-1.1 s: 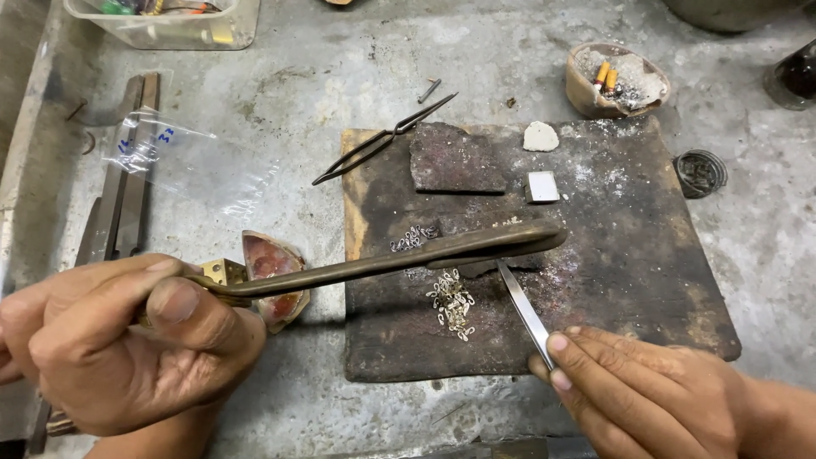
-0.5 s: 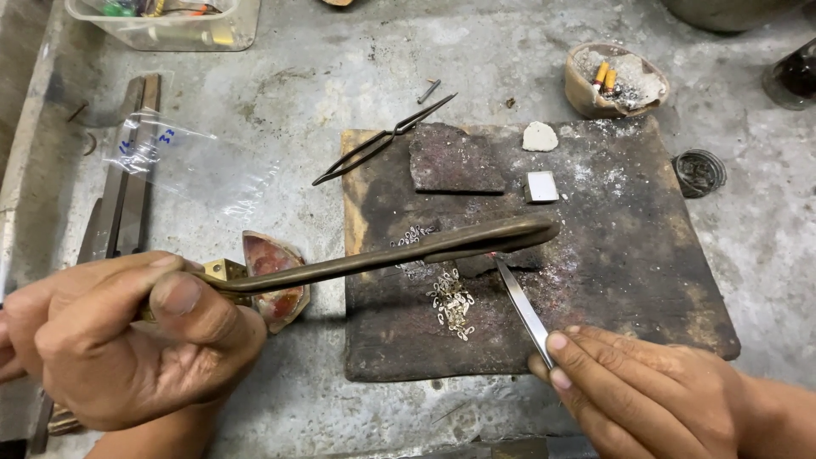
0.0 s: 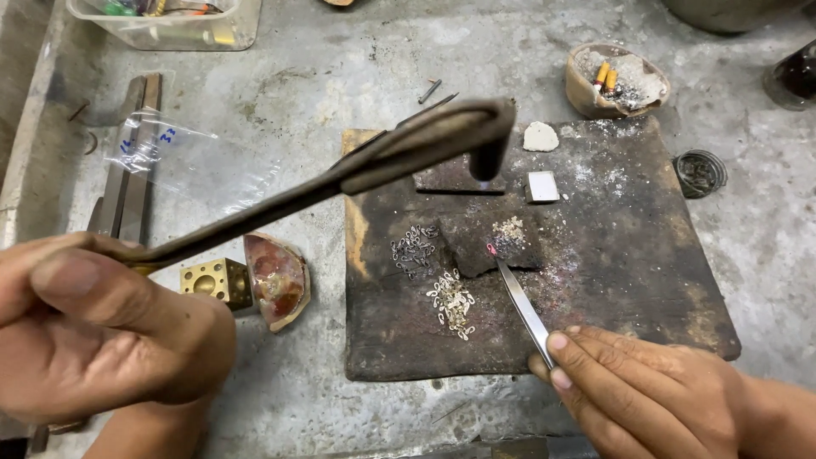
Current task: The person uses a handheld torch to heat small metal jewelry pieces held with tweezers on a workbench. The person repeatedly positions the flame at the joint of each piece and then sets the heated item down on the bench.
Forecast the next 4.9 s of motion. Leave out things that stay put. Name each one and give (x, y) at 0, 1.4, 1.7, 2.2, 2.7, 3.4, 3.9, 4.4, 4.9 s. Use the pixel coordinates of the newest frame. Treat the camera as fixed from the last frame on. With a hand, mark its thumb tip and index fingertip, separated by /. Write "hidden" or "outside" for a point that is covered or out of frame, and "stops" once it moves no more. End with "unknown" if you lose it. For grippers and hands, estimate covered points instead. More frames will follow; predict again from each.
brass handheld gas torch: (287, 201) (236, 176) (217, 183) (167, 182) (170, 181) (241, 190) (264, 185) (325, 248) (337, 257)
long silver tweezers: (546, 344) (550, 360) (551, 367) (526, 400) (561, 356) (632, 281) (663, 276) (673, 244) (679, 248)
small metal chain link: hidden hidden hidden hidden hidden hidden (487, 279) (500, 252) (494, 250)
left hand: (45, 258)/(120, 270) outside/(34, 274) outside/(26, 271) outside outside/(1, 248) (10, 236)/(66, 238) (28, 230)/(77, 242) (128, 249)/(145, 270) (140, 257)/(161, 274)
right hand: (570, 400)/(568, 384) (582, 421)/(561, 383) (584, 419)/(563, 384) (514, 404)/(522, 378) (501, 349)/(526, 329) (599, 298)/(610, 280) (624, 283)/(646, 274) (631, 251)/(658, 242) (631, 256)/(664, 245)

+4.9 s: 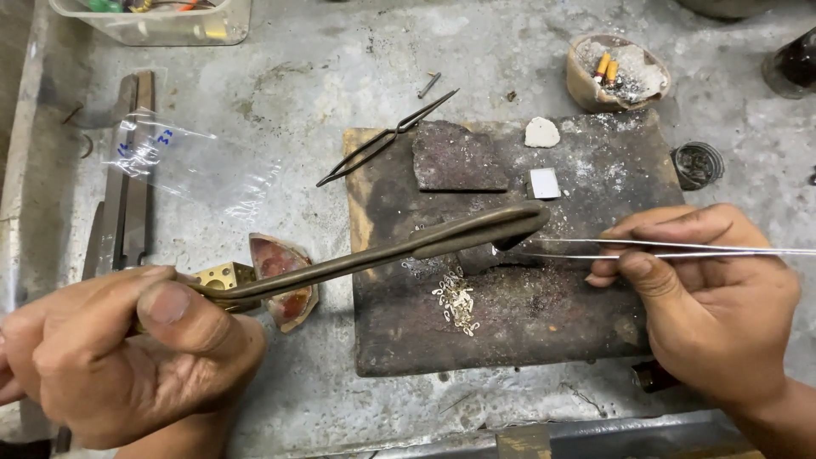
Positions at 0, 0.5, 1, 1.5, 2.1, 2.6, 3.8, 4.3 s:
brass handheld gas torch: (342, 265) (345, 269) (354, 265) (366, 272) (361, 269) (360, 268) (370, 271) (374, 270)
long silver tweezers: (673, 250) (673, 251) (699, 188) (688, 193) (689, 194) (686, 190) (686, 196) (681, 198)
left hand: (152, 278)/(171, 289) (152, 281)/(170, 304) (160, 287)/(168, 274) (194, 296)/(179, 274) (176, 300)/(173, 281) (182, 286)/(186, 280) (221, 290)/(204, 279) (206, 296)/(196, 279)
right hand: (627, 257)/(659, 246) (617, 257)/(643, 248) (665, 207)/(663, 188) (643, 206)/(653, 197) (645, 207)/(652, 195) (633, 211)/(639, 195) (638, 217)/(641, 203) (635, 216)/(639, 203)

